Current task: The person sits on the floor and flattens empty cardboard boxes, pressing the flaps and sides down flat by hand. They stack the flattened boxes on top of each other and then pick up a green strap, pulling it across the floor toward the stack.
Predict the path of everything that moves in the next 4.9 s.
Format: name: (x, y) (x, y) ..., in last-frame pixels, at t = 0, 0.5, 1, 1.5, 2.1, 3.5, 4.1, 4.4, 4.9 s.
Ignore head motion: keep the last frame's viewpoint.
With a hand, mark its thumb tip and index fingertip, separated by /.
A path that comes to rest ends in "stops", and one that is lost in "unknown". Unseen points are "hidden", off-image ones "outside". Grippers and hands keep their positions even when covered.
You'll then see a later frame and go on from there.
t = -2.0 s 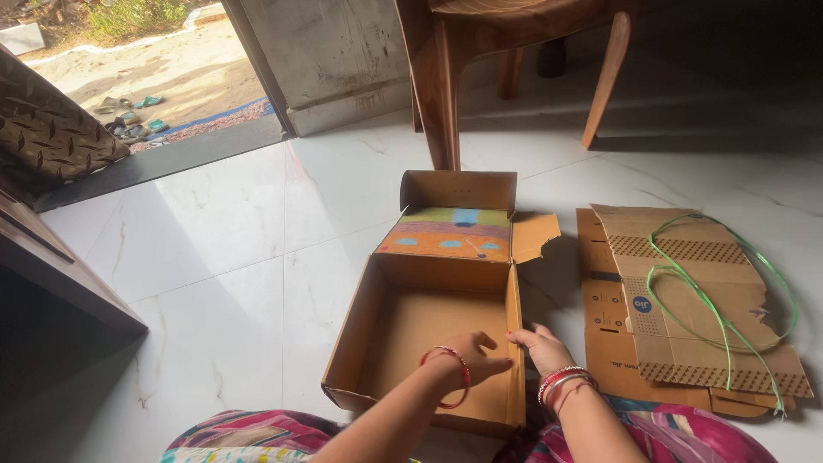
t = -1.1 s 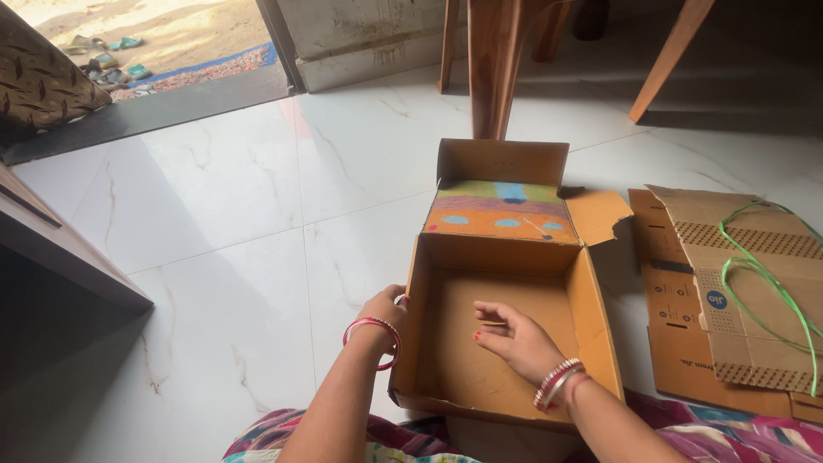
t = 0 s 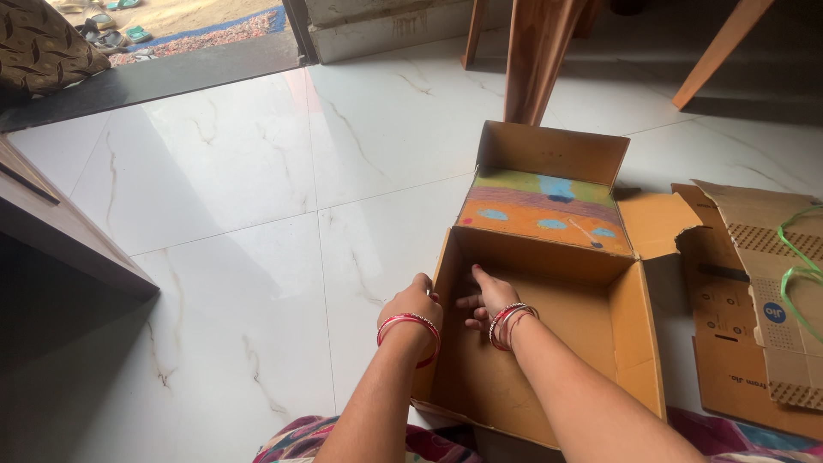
open brown cardboard box with colourful drawing in lid: (543, 283) (542, 284) (543, 282) (537, 279) (543, 280) (548, 297) (538, 297) (539, 303) (528, 298)
left hand: (421, 308)/(430, 297) (428, 303)/(428, 296) (425, 307)/(425, 296) (428, 307)/(426, 290) (429, 307)/(427, 290) (422, 295)/(407, 259) (366, 286)/(359, 246) (446, 290)/(435, 259) (622, 409)/(584, 367)
right hand: (479, 269)/(474, 275) (475, 262)/(470, 268) (478, 262)/(472, 267) (463, 276)/(467, 263) (479, 266)/(487, 270) (533, 326)/(533, 293) (629, 374)/(624, 328) (629, 376)/(623, 330) (632, 356)/(665, 308)

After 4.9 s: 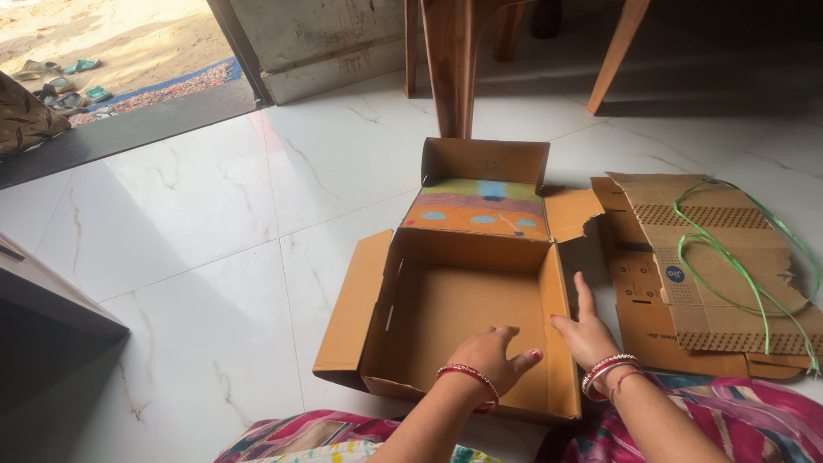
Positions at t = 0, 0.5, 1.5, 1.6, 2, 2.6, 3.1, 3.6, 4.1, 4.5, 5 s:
open brown cardboard box with colourful drawing in lid: (469, 280) (468, 277) (448, 277) (444, 281) (448, 281) (444, 280) (442, 280) stops
left hand: (538, 354)/(512, 328) (553, 395)/(544, 393) (556, 415)/(504, 341) (556, 414)/(501, 338) (534, 354)/(499, 305) (521, 301)/(500, 266) (499, 301)/(500, 270) (511, 278)/(509, 275) (518, 294)/(502, 277) (506, 294)/(496, 280) (504, 269)/(500, 271)
right hand: (555, 316)/(579, 273) (549, 303)/(559, 276) (555, 305)/(568, 282) (554, 305)/(567, 281) (550, 300)/(564, 274) (532, 304)/(534, 312) (542, 311)/(537, 327) (536, 307)/(540, 322) (539, 308)/(545, 328) (535, 311)/(547, 336) (538, 302)/(538, 323)

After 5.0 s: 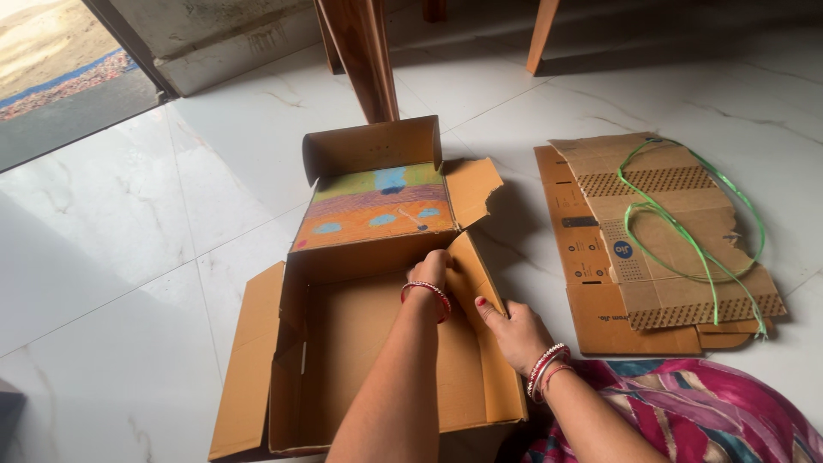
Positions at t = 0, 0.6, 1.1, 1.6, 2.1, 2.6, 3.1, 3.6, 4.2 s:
open brown cardboard box with colourful drawing in lid: (379, 289) (373, 290) (375, 291) (369, 307) (358, 315) (363, 303) (389, 290) (360, 287) (360, 281)
left hand: (447, 260)/(446, 262) (448, 264)/(424, 268) (442, 266)/(416, 267) (451, 339)/(412, 313) (423, 308)/(404, 282) (437, 431)/(422, 379) (440, 420)/(450, 410) (454, 387)/(456, 378) (431, 385)/(444, 367)
right hand: (477, 300)/(481, 320) (465, 295)/(470, 298) (466, 295)/(471, 302) (463, 317)/(485, 287) (453, 459)/(469, 305) (489, 404)/(506, 278) (579, 338)/(571, 279) (544, 313)/(536, 284) (513, 320)/(516, 265)

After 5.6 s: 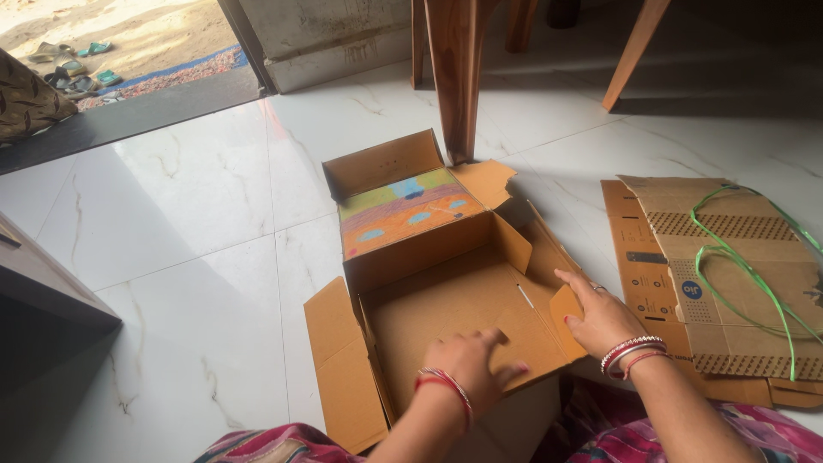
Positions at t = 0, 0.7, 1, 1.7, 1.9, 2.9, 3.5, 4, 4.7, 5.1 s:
left hand: (524, 374)/(497, 347) (318, 357)/(322, 337) (334, 364)/(349, 334) (429, 426)/(411, 413) (423, 410)/(409, 402) (404, 370)/(374, 333) (404, 377)/(382, 345) (442, 408)/(445, 352) (435, 408)/(472, 332) (464, 330)/(455, 299)
right hand: (565, 316)/(559, 266) (595, 307)/(588, 273) (572, 313)/(576, 264) (566, 298)/(580, 264) (570, 291)/(589, 260) (552, 316)/(586, 266) (522, 355)/(537, 309) (519, 359)/(536, 310) (509, 360)/(509, 307) (495, 378)/(492, 308)

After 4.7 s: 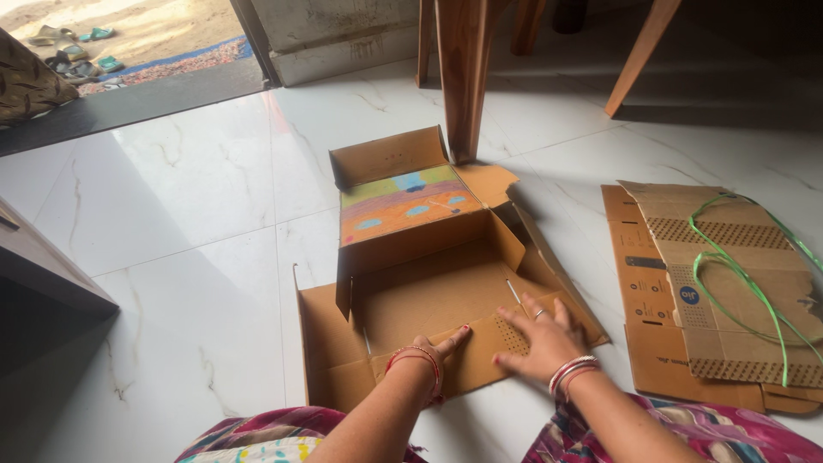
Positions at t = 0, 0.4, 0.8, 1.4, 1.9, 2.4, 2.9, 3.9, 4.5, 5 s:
open brown cardboard box with colourful drawing in lid: (424, 273) (423, 271) (428, 271) (421, 267) (416, 274) (418, 273) (420, 274) (403, 271) stops
left hand: (428, 408)/(466, 334) (458, 332)/(451, 301) (362, 278)/(332, 249) (330, 266)/(337, 259) (368, 282)/(357, 223) (359, 229)/(322, 211) (352, 242)/(343, 228) (490, 282)/(492, 223) (516, 286)/(488, 222) (512, 278)/(490, 221)
right hand: (501, 363)/(503, 311) (487, 380)/(487, 312) (490, 381)/(491, 313) (489, 378)/(491, 307) (496, 311)/(513, 245) (499, 310)/(511, 252) (508, 330)/(501, 298) (580, 313)/(573, 283) (550, 327)/(578, 290) (546, 337)/(564, 284)

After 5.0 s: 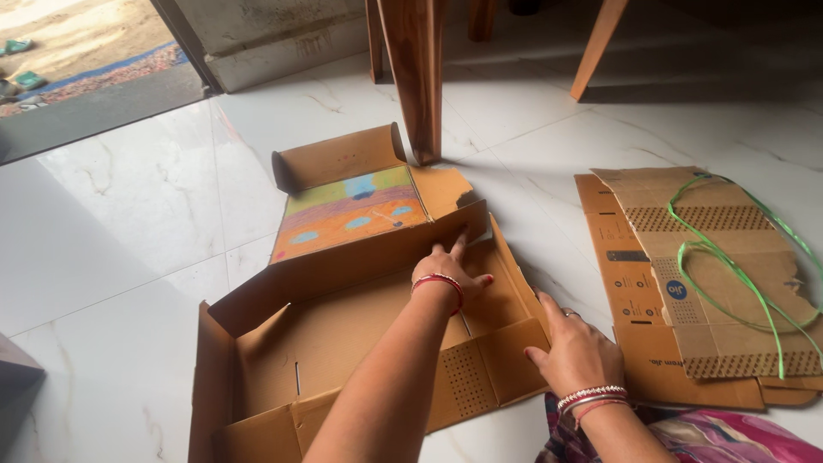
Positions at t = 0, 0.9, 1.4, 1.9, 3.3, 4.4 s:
left hand: (489, 288)/(461, 226) (445, 317)/(440, 276) (291, 347)/(290, 319) (259, 347)/(247, 300) (311, 322)/(323, 289) (323, 406)/(330, 346)
right hand: (529, 354)/(545, 292) (503, 400)/(500, 333) (513, 374)/(508, 322) (518, 371)/(512, 321) (530, 374)/(517, 326) (546, 328)/(523, 298)

